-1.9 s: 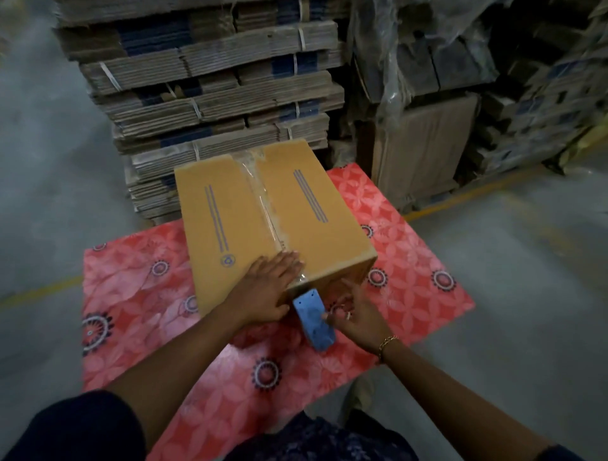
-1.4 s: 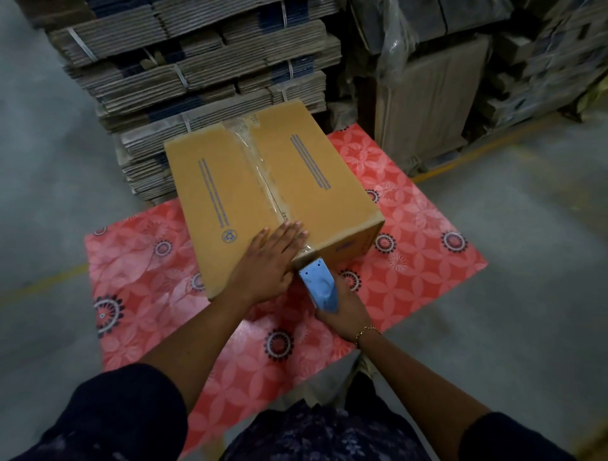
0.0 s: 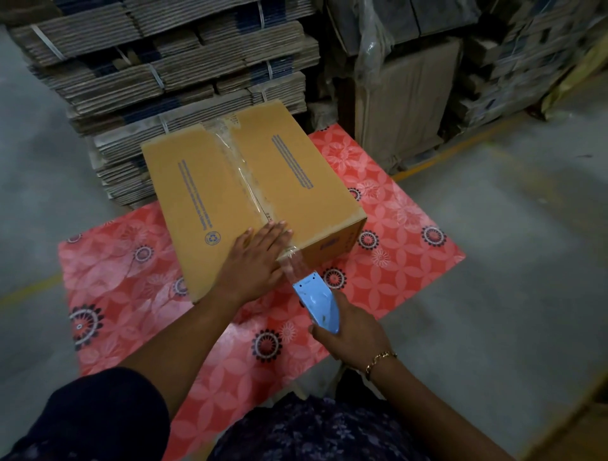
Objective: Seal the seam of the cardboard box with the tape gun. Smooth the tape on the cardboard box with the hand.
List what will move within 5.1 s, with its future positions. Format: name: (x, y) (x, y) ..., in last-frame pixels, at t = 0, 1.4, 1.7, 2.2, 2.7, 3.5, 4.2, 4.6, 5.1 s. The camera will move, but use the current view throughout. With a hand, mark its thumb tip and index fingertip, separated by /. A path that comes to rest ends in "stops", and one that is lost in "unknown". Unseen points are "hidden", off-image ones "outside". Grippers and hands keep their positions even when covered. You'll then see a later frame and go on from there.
blue tape gun with clear tape roll: (318, 302) (323, 314) stops
left hand: (285, 264)/(286, 229) (293, 259)/(285, 231) (293, 257)/(285, 231) (287, 288)/(287, 232) (293, 255)/(286, 233) (279, 271)/(284, 234) (297, 263)/(285, 231) (283, 267)/(283, 235) (294, 268)/(283, 234)
right hand: (312, 325)/(328, 294) (315, 269)/(318, 276) (308, 271)/(310, 275) (303, 266)/(307, 272) (301, 265)/(305, 270) (299, 259)/(311, 216) (293, 258)/(295, 215) (304, 260)/(294, 216) (291, 256)/(290, 215)

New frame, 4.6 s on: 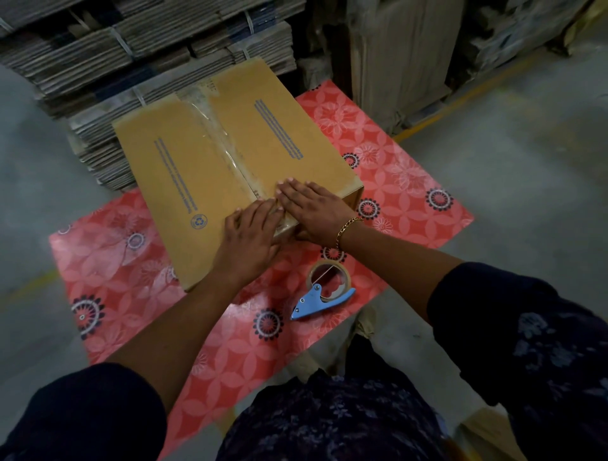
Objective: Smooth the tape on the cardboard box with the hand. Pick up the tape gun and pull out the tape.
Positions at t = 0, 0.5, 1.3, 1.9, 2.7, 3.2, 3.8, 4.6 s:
brown cardboard box: (234, 163) (234, 163) (234, 163) (234, 163) (230, 167) (226, 171) (179, 194) (181, 201)
left hand: (276, 246)/(274, 213) (288, 246)/(274, 212) (283, 246)/(274, 211) (286, 249)/(275, 213) (256, 249)/(237, 211) (199, 251)/(170, 232) (149, 283)/(124, 267) (270, 304)/(274, 296)
right hand: (299, 237)/(284, 191) (284, 235)/(280, 190) (292, 237)/(282, 193) (287, 232)/(279, 193) (301, 219)/(303, 171) (326, 188)/(343, 179) (283, 217)/(302, 201) (332, 275)/(343, 278)

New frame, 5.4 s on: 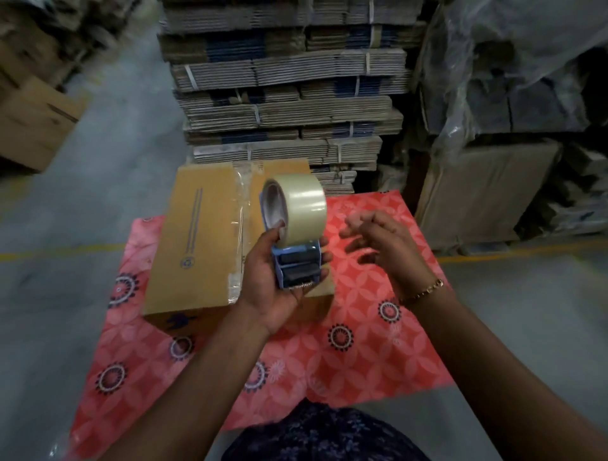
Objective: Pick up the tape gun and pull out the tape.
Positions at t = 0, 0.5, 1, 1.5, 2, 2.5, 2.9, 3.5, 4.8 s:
blue tape gun with clear tape roll: (295, 228) (295, 207) (274, 215) (285, 217) (306, 248) (315, 255) stops
left hand: (284, 228)/(322, 234) (288, 209)/(326, 212) (270, 215)/(300, 217) (278, 217)/(307, 224) (302, 249)/(308, 251) (303, 255)/(302, 256) (286, 258)/(281, 247) (308, 299)/(310, 299) (313, 306)/(312, 299)
right hand: (352, 224)/(346, 224) (316, 239)/(311, 263) (300, 252)/(307, 266) (311, 265)/(312, 277) (327, 296)/(327, 301) (322, 300)/(325, 312) (320, 307)/(318, 317) (319, 296)/(310, 313) (333, 302)/(334, 303)

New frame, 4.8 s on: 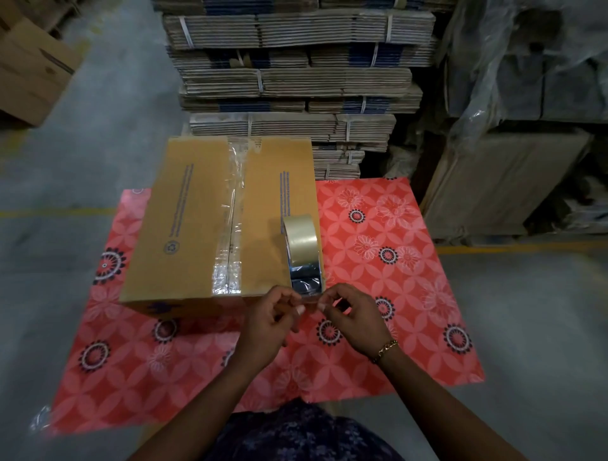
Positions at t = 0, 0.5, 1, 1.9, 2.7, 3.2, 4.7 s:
blue tape gun with clear tape roll: (302, 253) (302, 253) (302, 253) (302, 253) (302, 253) (302, 253) (347, 256)
left hand: (300, 308)/(299, 301) (300, 300)/(298, 303) (304, 296)/(299, 300) (305, 299)/(294, 302) (307, 302)/(293, 296) (303, 303)/(294, 301) (340, 253)/(353, 248)
right hand: (323, 304)/(323, 305) (321, 301)/(323, 303) (320, 298)/(323, 301) (312, 295)/(310, 313) (317, 292)/(312, 311) (322, 298)/(313, 310) (359, 257)/(346, 248)

